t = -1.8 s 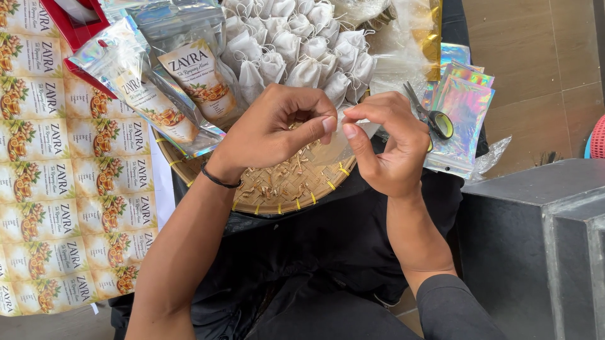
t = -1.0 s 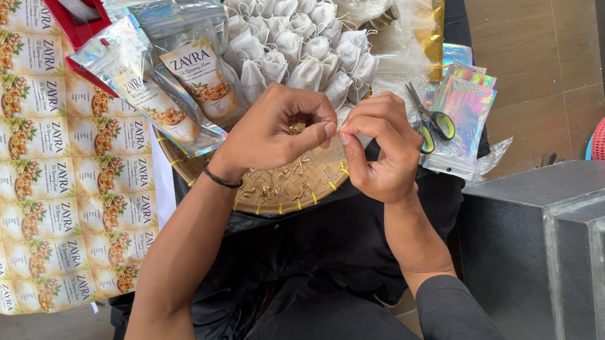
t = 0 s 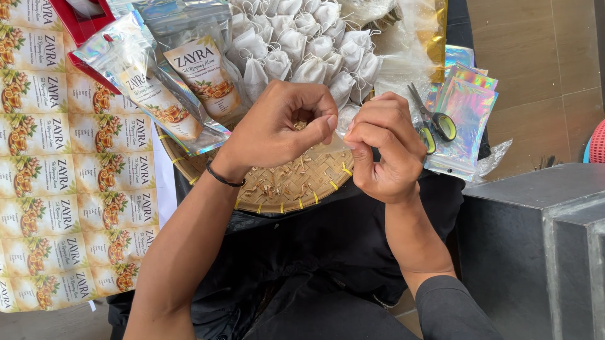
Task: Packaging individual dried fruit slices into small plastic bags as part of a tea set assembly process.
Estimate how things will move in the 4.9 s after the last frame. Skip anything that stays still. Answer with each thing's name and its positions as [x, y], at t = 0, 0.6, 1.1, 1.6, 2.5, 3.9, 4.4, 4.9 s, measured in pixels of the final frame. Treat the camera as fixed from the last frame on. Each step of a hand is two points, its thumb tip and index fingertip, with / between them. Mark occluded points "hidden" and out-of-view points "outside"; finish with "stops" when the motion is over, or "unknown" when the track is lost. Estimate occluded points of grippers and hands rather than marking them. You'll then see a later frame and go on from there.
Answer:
small clear dotted plastic bag: [340, 135] [347, 127] [366, 126] [408, 130] [347, 160] [352, 153] stops
left hand: [330, 127]/[327, 136] [325, 114]/[321, 125] [321, 107]/[319, 118] [316, 95]/[315, 108] [331, 107]/[326, 117] [325, 124]/[342, 131] [331, 120]/[333, 123] [333, 128]/[339, 126]
right hand: [346, 135]/[348, 139] [371, 130]/[378, 137] [404, 122]/[413, 122] [455, 111]/[465, 111] [331, 144]/[340, 138] [346, 127]/[355, 127] [336, 136]/[343, 124] [338, 131]/[348, 126]

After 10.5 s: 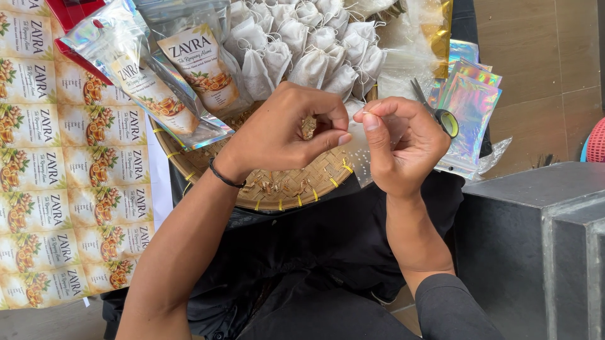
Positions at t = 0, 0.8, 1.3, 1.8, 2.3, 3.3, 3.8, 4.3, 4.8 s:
small clear dotted plastic bag: [357, 153] [321, 111] [321, 117] [323, 118] [332, 127] [332, 123] [344, 112] [365, 117] [349, 133]
left hand: [342, 139]/[334, 138] [281, 110]/[276, 106] [286, 116]/[282, 112] [287, 114]/[283, 110] [300, 118]/[292, 118] [318, 104]/[313, 110] [330, 104]/[319, 109] [345, 125]/[345, 105] [344, 157]/[355, 128]
right hand: [366, 120]/[378, 114] [421, 95]/[436, 91] [435, 82]/[440, 87] [427, 76]/[435, 65] [391, 115]/[400, 102] [334, 130]/[340, 113] [341, 132]/[342, 132] [351, 137]/[354, 135] [343, 155]/[336, 141]

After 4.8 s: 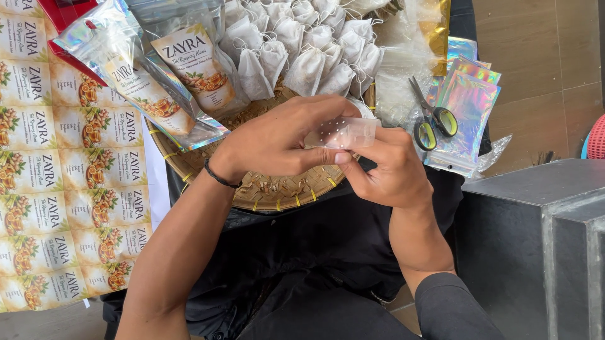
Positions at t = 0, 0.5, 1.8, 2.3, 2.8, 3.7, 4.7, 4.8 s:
small clear dotted plastic bag: [348, 133] [332, 128] [327, 127] [330, 125] [328, 113] [317, 80] [323, 97] [325, 101]
white drawstring tea bag: [362, 110] [362, 110] [362, 110] [362, 110] [362, 110] [354, 114] [385, 121] [377, 123]
left hand: [344, 157]/[354, 128] [329, 159]/[350, 127] [310, 145]/[331, 129] [308, 144]/[327, 128] [308, 139]/[338, 112] [318, 109]/[322, 85] [319, 130]/[331, 103] [321, 133]/[332, 110]
right hand: [342, 155]/[335, 141] [337, 152]/[322, 132] [329, 143]/[315, 128] [334, 153]/[317, 140] [334, 150]/[322, 134] [365, 136]/[375, 116] [398, 132]/[415, 127] [392, 134]/[407, 132]

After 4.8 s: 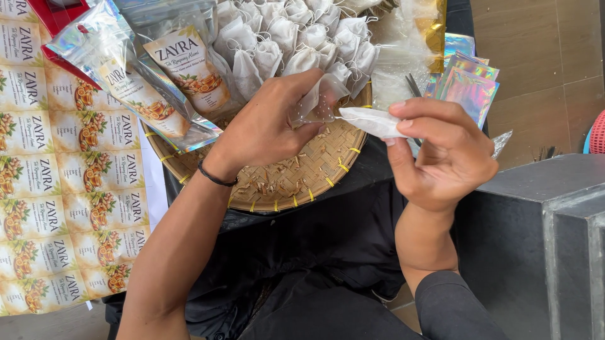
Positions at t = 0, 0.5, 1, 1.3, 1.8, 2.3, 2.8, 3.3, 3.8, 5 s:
small clear dotted plastic bag: [320, 100] [323, 102] [322, 104] [321, 107] [322, 110] [319, 109] [318, 107] [321, 90] [322, 86] [321, 78]
white drawstring tea bag: [372, 122] [345, 122] [340, 116] [334, 117] [323, 113] [314, 116] [311, 116] [313, 98] [315, 94] [312, 89]
left hand: [317, 132]/[327, 108] [319, 135]/[329, 108] [321, 137]/[329, 108] [318, 139]/[330, 106] [319, 142]/[327, 109] [324, 141]/[325, 109] [320, 137]/[332, 117] [328, 120]/[331, 105] [328, 121]/[329, 104] [328, 116]/[329, 98]
right hand: [388, 132]/[403, 130] [372, 129]/[369, 131] [366, 123]/[366, 120] [362, 120]/[353, 119] [342, 121]/[351, 106] [323, 141]/[321, 120] [325, 145]/[314, 122] [391, 28]/[382, 6] outside outside

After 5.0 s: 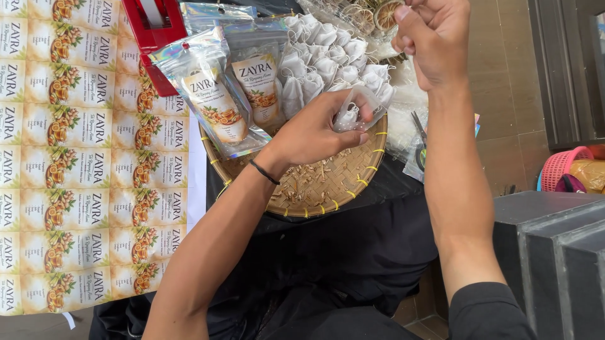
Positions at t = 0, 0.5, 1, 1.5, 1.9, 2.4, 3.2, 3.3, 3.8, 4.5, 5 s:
small clear dotted plastic bag: [357, 110] [348, 117] [340, 122] [342, 125] [341, 126] [342, 127] [344, 136] [343, 136] [343, 139] stops
white drawstring tea bag: [348, 117] [340, 125] [334, 130] [336, 132] [335, 133] [336, 133] [337, 140] [337, 140] stops
dried citrus slice: [389, 16] [380, 79] [371, 117] [375, 128] [376, 126] [369, 129] [350, 143] [346, 145] [343, 152] [335, 153] hidden
left hand: [360, 138]/[362, 125] [356, 145]/[358, 131] [351, 149]/[355, 135] [351, 154]/[357, 138] [351, 154]/[355, 138] [353, 155]/[359, 139] [347, 169]/[361, 145] [346, 170]/[361, 146] [344, 174]/[357, 150] [346, 170]/[358, 145] [341, 174]/[356, 143]
right hand: [398, 16]/[403, 8] [397, 95]/[395, 73] [378, 129]/[388, 108] [382, 139]/[396, 117] [383, 139]/[398, 118] [375, 143]/[391, 124] [356, 150]/[367, 136] [355, 151]/[361, 140] [357, 150]/[352, 146] [348, 160]/[342, 152] [345, 161]/[337, 157]

